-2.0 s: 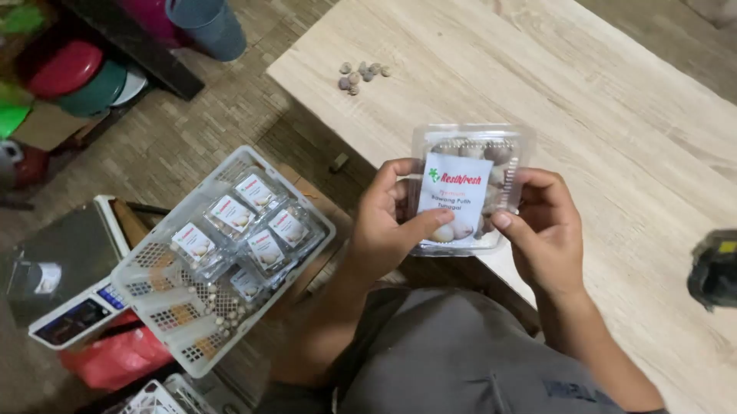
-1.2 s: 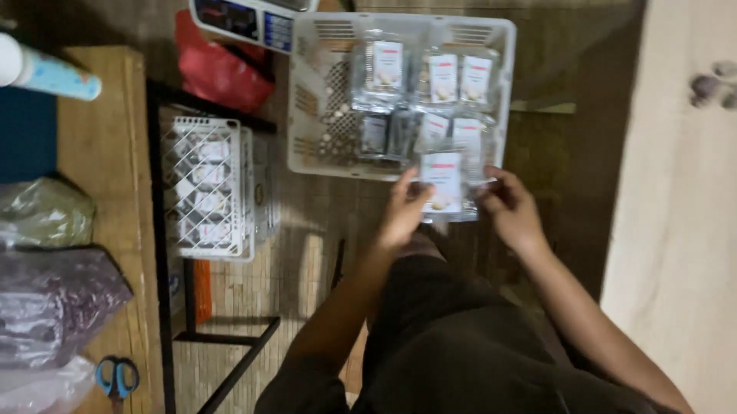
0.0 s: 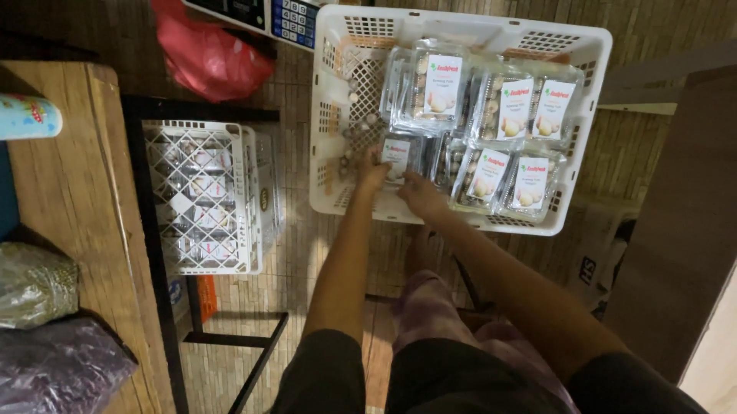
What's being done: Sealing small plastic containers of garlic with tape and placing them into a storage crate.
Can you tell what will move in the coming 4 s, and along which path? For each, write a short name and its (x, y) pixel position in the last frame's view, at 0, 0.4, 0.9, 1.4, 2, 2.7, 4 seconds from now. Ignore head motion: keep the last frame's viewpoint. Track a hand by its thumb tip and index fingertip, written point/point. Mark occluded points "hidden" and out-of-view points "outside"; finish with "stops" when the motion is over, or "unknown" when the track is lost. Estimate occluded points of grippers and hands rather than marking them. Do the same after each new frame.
left hand: (391, 162)/(382, 148) (393, 170)/(387, 160) (499, 274)/(501, 263) outside outside outside outside
right hand: (399, 189)/(400, 176) (415, 209)/(410, 203) (565, 308)/(555, 300) outside outside outside outside

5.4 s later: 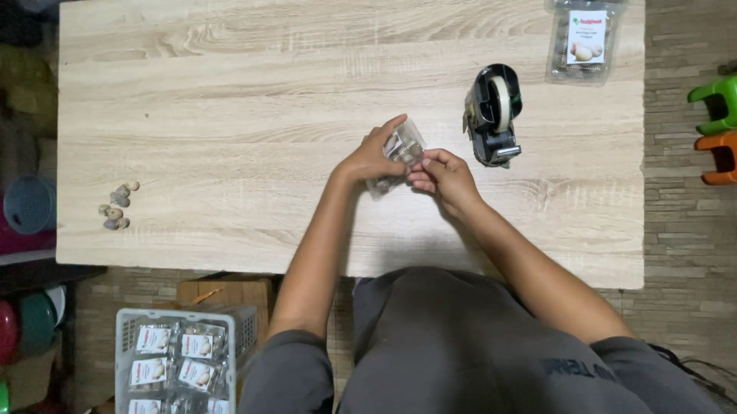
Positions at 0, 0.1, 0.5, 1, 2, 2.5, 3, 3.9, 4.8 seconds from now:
clear plastic garlic container with label: (396, 154) (397, 154) (406, 156) (406, 155) (409, 164) (407, 167) (394, 158) stops
left hand: (409, 176)/(406, 117) (414, 180)/(406, 118) (419, 174)/(411, 121) (419, 167)/(410, 125) (420, 183)/(414, 132) (419, 172)/(406, 136) (460, 155)/(461, 136) (507, 161)/(502, 147) (476, 170)/(475, 178)
right hand: (424, 161)/(418, 157) (428, 159)/(421, 158) (432, 163)/(426, 160) (429, 162)/(427, 152) (441, 172)/(434, 166) (480, 193)/(467, 191) (532, 136)/(521, 137) (512, 153)/(505, 157) (484, 185)/(479, 176)

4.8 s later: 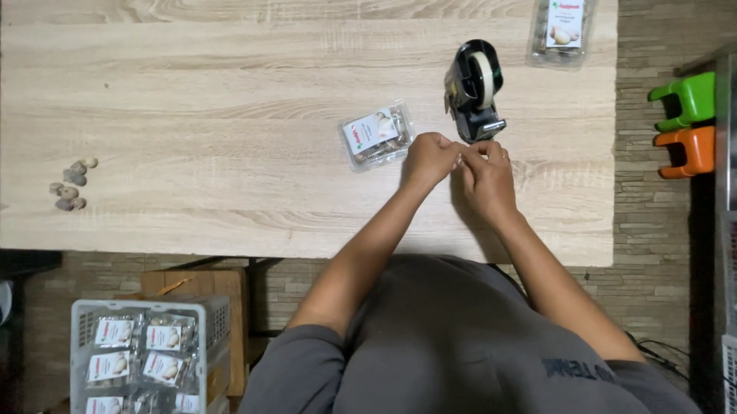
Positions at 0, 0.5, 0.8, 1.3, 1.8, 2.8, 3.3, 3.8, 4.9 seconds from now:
clear plastic garlic container with label: (377, 136) (377, 136) (377, 136) (383, 143) (372, 150) (373, 157) stops
left hand: (458, 146)/(456, 155) (438, 150)/(444, 149) (431, 153)/(433, 156) (408, 123)/(407, 120) (398, 130)/(398, 128) stops
right hand: (465, 164)/(460, 155) (471, 150)/(443, 147) (450, 160)/(449, 160) (442, 144)/(440, 145) (415, 133)/(410, 136) (415, 132)/(410, 136) (412, 132)/(409, 135) stops

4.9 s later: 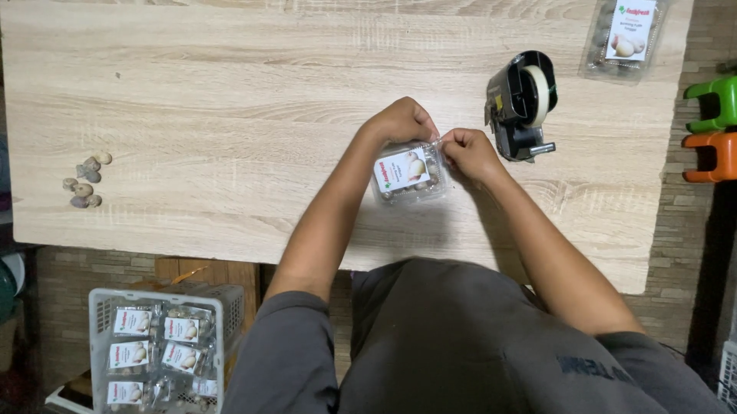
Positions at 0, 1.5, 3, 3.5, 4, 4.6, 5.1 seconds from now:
clear plastic garlic container with label: (408, 173) (412, 159) (414, 129) stops
left hand: (434, 142)/(436, 140) (428, 125)/(432, 116) (528, 165)/(527, 149) (501, 169)/(504, 170) (491, 167)/(494, 168) (467, 183)/(470, 182) (446, 155)/(446, 154)
right hand: (444, 147)/(440, 149) (448, 173)/(449, 158) (534, 161)/(526, 166) (520, 177)/(519, 159) (488, 201)/(524, 152) (484, 181)/(480, 180) (488, 156)/(486, 159)

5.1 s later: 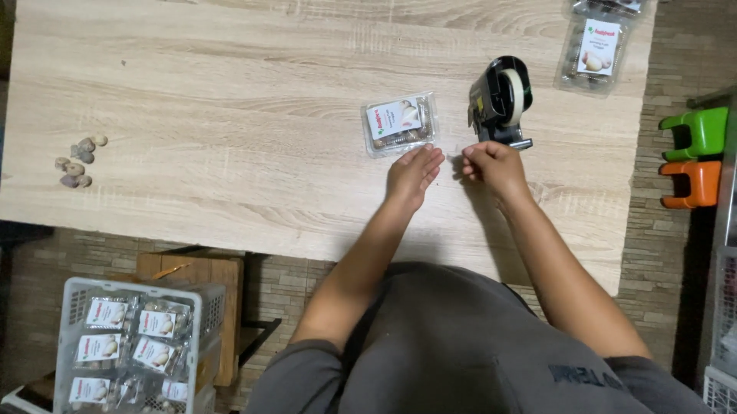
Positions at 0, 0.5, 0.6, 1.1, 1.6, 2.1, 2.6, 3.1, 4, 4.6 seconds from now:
left hand: (429, 147)/(430, 148) (429, 141)/(426, 147) (430, 143)/(426, 150) (432, 148)/(428, 153) (430, 148)/(428, 154) (429, 147)/(422, 154) (429, 145)/(422, 152) (409, 150)/(406, 153) (457, 158)/(459, 156) (511, 157)/(506, 145)
right hand: (469, 151)/(467, 154) (454, 143)/(450, 146) (449, 146)/(445, 148) (438, 143)/(434, 149) (444, 152)/(435, 147) (437, 146)/(434, 147) (438, 138)/(436, 146) (437, 143)/(436, 146) (540, 120)/(540, 115) (515, 127)/(519, 136)

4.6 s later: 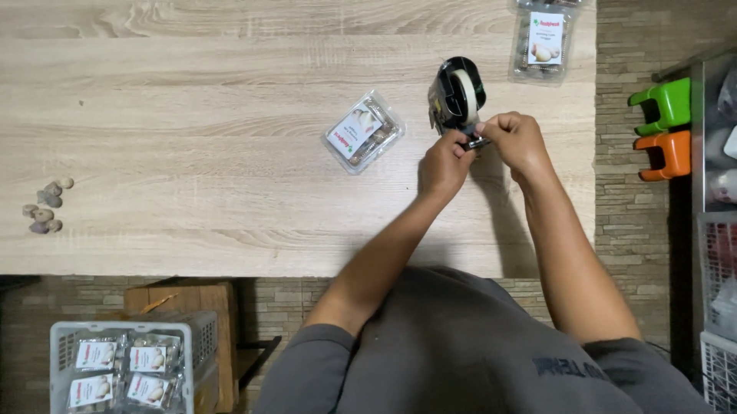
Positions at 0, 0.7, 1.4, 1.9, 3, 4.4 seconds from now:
left hand: (473, 155)/(467, 143) (464, 157)/(464, 141) (428, 156)/(431, 163) (407, 161)/(414, 166) (383, 149)/(391, 158) (381, 150)/(388, 158)
right hand: (473, 125)/(478, 133) (474, 156)/(471, 162) (443, 179)/(441, 161) (434, 172)/(430, 174) (405, 140)/(401, 144) (404, 137)/(401, 143)

